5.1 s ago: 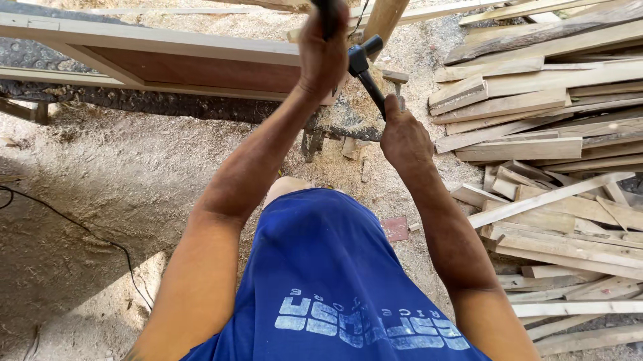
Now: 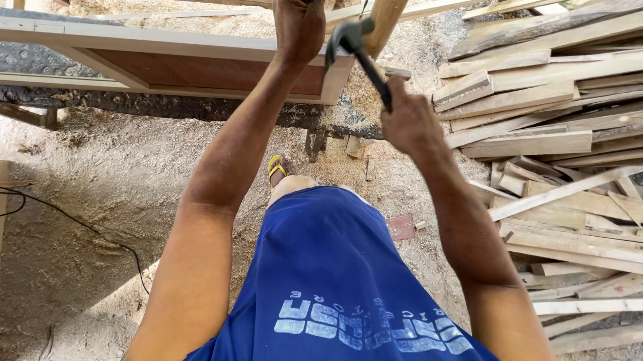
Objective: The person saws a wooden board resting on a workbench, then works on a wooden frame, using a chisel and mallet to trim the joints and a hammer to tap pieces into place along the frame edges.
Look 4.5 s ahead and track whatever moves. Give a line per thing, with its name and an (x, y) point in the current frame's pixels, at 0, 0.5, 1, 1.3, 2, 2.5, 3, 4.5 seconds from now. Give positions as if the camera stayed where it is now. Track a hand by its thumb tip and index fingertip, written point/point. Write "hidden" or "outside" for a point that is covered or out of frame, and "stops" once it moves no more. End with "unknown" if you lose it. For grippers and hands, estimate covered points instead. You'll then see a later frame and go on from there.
claw hammer with black handle: (370, 68) (340, 70) (223, 46) (156, 17) (156, 26) (167, 29) stops
wide black chisel: (304, 3) (204, 8) (104, 14) outside outside outside outside outside
long wooden frame with reddish panel: (106, 62) (106, 62) (75, 56) (52, 45) (55, 44) (68, 49) (74, 53) (74, 53)
right hand: (389, 107)/(392, 90) (365, 103)/(365, 94) (244, 77)/(246, 26) (164, 54)/(179, 15) (152, 52)/(171, 34) (165, 58)/(176, 30) (164, 57)/(179, 30) (159, 55)/(175, 28)

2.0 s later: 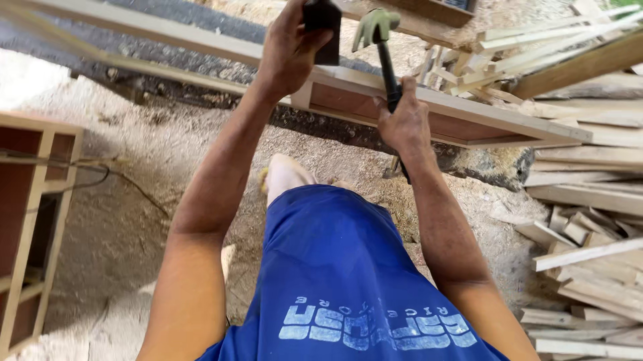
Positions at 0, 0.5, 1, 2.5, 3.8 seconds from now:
wide black chisel: (321, 22) (291, 22) (293, 21) (291, 26) (311, 29)
left hand: (326, 29)/(324, 10) (313, 51)/(310, 36) (307, 40)/(300, 24) (304, 42)/(296, 25) (311, 49)/(311, 25)
right hand: (377, 103)/(397, 87) (379, 105)/(398, 82) (377, 104)/(402, 82) (376, 103)/(402, 82) (412, 89)/(433, 73)

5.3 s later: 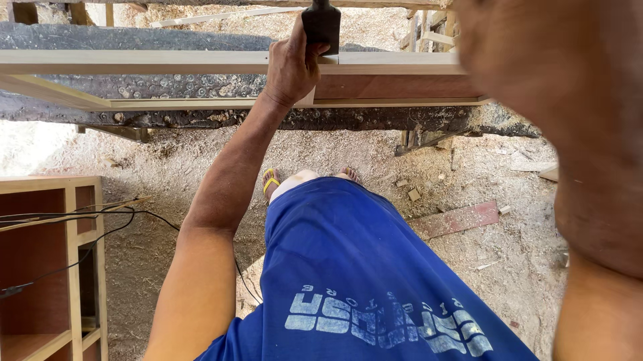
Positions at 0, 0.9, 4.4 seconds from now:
right hand: (468, 5)/(482, 1) (514, 15)/(527, 20) (470, 28)/(481, 12)

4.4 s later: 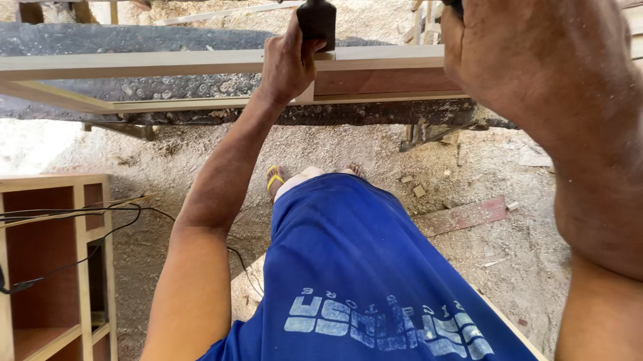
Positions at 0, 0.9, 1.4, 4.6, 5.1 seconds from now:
claw hammer with black handle: (452, 6) (519, 6) (559, 6) (392, 61) hidden
wide black chisel: (316, 20) (333, 14) (337, 16) hidden outside
right hand: (466, 15)/outside (518, 11)/outside (519, 10)/outside (373, 70)/(385, 49) unknown

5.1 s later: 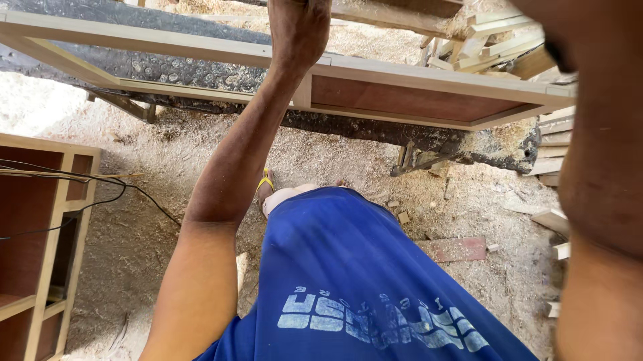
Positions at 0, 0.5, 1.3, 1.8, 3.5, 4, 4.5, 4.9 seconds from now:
claw hammer with black handle: hidden hidden (369, 61) (366, 66) hidden (578, 57) (442, 18) (362, 53)
wide black chisel: (306, 5) outside (286, 2) (311, 11) (329, 6) outside outside outside
left hand: outside/(324, 16) outside/(324, 11) outside/(318, 18) outside/(334, 25) outside/(347, 17) outside/(343, 21) outside/(339, 17) outside

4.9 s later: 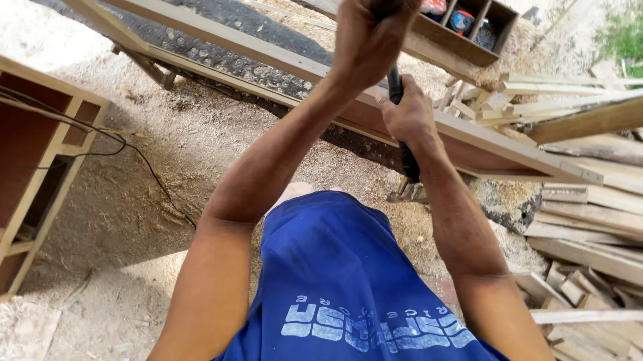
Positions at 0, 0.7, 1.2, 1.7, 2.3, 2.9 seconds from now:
claw hammer with black handle: (396, 90) (211, 2) outside outside outside outside
wide black chisel: (384, 8) outside outside outside outside outside
left hand: outside/(398, 30) outside outside outside outside outside
right hand: (378, 96)/(390, 88) (206, 32)/(223, 19) (197, 6)/outside (209, 11)/(224, 5) (202, 17)/(228, 18) (209, 19)/(231, 13)

